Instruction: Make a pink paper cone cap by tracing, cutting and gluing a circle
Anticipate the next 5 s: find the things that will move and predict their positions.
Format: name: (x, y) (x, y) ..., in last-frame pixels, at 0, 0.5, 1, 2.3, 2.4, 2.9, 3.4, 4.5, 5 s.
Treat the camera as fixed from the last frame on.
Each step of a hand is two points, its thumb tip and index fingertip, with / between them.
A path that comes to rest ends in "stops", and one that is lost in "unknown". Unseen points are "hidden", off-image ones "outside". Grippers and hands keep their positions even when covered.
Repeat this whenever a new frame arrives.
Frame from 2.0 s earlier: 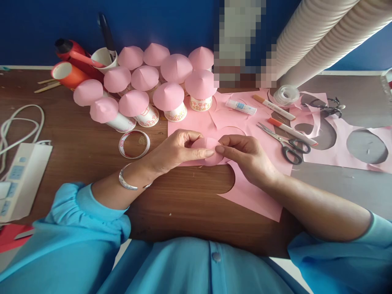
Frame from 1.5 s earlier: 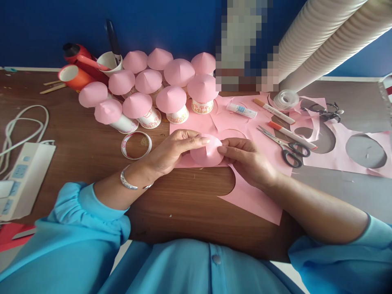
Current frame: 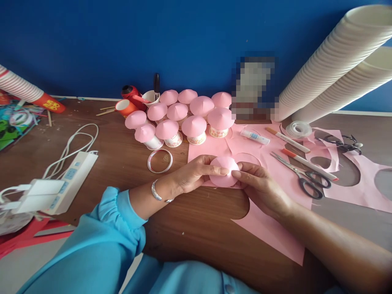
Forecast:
pink paper cone: (224, 171) (225, 169) (227, 170) (233, 171) (232, 172) (232, 174) (228, 176) stops
left hand: (232, 173)/(234, 172) (227, 159)/(222, 167) (229, 161)/(221, 166) (230, 166)/(223, 171) (229, 165)/(221, 171) (231, 166)/(219, 175) (230, 170)/(219, 177) stops
right hand: (232, 173)/(234, 178) (232, 171)/(234, 177) (235, 170)/(233, 173) (228, 182)/(231, 183) (227, 183)/(231, 183) (229, 174)/(236, 180) (229, 177)/(236, 181) (229, 177)/(234, 181) (232, 175)/(232, 177)

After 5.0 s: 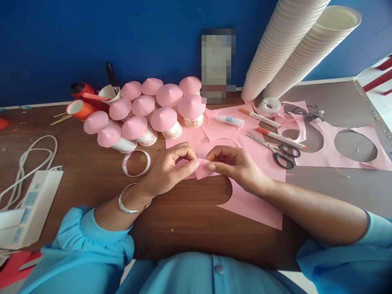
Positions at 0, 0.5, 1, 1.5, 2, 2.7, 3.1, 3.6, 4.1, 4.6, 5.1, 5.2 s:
pink paper cone: (202, 167) (202, 168) (202, 168) (200, 164) (199, 164) (200, 167) (199, 165) (200, 164) (201, 165) (204, 160) (202, 156) (201, 156)
left hand: (202, 160)/(191, 170) (204, 161)/(193, 170) (202, 163)/(194, 171) (199, 155)/(187, 165) (205, 160)/(201, 160) (205, 160)/(197, 166) (203, 157)/(196, 164) (205, 156)/(195, 165) (205, 158)/(197, 168) (204, 157)/(196, 164) (203, 153)/(200, 160) (204, 155)/(204, 158)
right hand: (203, 166)/(208, 167) (203, 163)/(211, 171) (202, 168)/(208, 169) (207, 162)/(207, 169) (203, 166)/(209, 171) (203, 163)/(208, 169) (202, 164)/(208, 169) (201, 163)/(207, 167) (202, 161)/(206, 165) (208, 153)/(211, 162) (204, 161)/(207, 164) (204, 160)/(206, 163)

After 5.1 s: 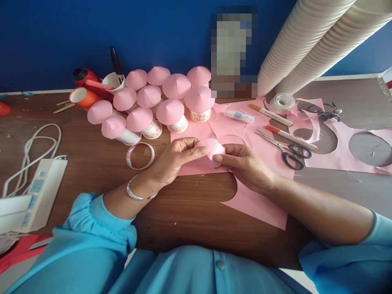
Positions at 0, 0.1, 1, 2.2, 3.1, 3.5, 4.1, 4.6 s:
pink paper cone: (210, 152) (208, 152) (207, 158) (212, 153) (211, 158) (211, 160) (207, 150) (205, 163)
left hand: (211, 149)/(207, 156) (213, 151)/(211, 154) (216, 155)/(219, 153) unknown
right hand: (212, 157)/(214, 160) (212, 156)/(213, 159) (215, 157)/(211, 163) (214, 160)/(219, 166) (216, 161)/(219, 163) (217, 164)/(218, 163) (221, 146)/(222, 151) (209, 159)/(212, 161)

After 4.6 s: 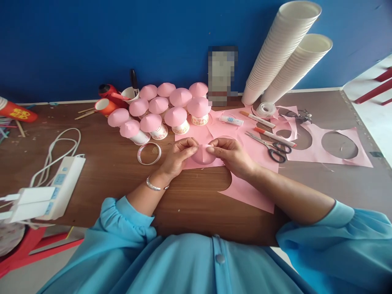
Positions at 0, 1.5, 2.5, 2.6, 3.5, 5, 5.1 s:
pink paper cone: (203, 154) (205, 156) (209, 140) (208, 138) (207, 135) (209, 140) (209, 139)
left hand: (198, 147)/(194, 154) (204, 148)/(196, 156) (211, 126)/(205, 134) (210, 124)/(204, 132) (205, 123)/(202, 130) (212, 127)/(202, 139) (211, 126)/(202, 138)
right hand: (206, 148)/(209, 153) (209, 148)/(214, 158) (212, 133)/(219, 144) (211, 130)/(219, 142) (218, 125)/(220, 139) (209, 136)/(215, 146) (209, 136)/(216, 147)

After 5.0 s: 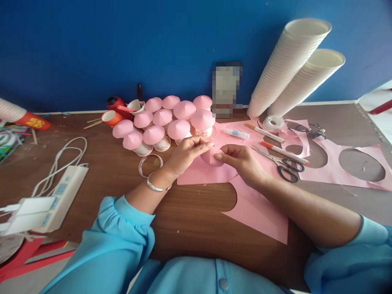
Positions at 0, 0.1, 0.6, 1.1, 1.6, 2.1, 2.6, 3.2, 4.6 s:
pink paper cone: (213, 155) (212, 154) (207, 159) (203, 154) (209, 148) (207, 150) (206, 148) (209, 151) (206, 152)
left hand: (215, 142)/(205, 154) (214, 141)/(205, 153) (208, 147)/(203, 157) (202, 142)/(195, 153) (206, 138)/(202, 147) (207, 139)/(204, 148) (205, 138)/(203, 146) (206, 141)/(203, 149) (206, 141)/(199, 150)
right hand: (213, 152)/(219, 162) (212, 152)/(220, 162) (209, 155)/(222, 167) (204, 152)/(214, 158) (211, 141)/(218, 152) (209, 142)/(221, 154) (209, 142)/(221, 154) (209, 147)/(218, 158) (213, 140)/(216, 157)

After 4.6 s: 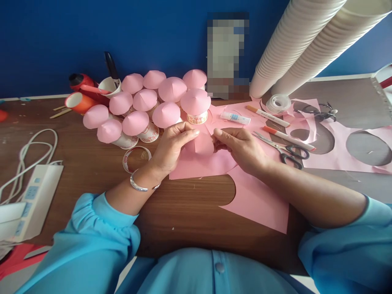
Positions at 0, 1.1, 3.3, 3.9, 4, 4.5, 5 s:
black-handled scissors: (283, 149) (283, 149) (282, 154) (226, 155) stops
left hand: (200, 130)/(192, 142) (196, 121)/(198, 132) (214, 142)/(195, 148) (203, 138)/(189, 146) (205, 138)/(192, 146) (204, 142)/(192, 145) (205, 143)/(194, 145)
right hand: (209, 129)/(213, 148) (208, 138)/(213, 147) (290, 165)/(279, 151) (225, 172)/(213, 154) (226, 171)/(214, 155) (225, 171)/(215, 161) (224, 168)/(215, 162)

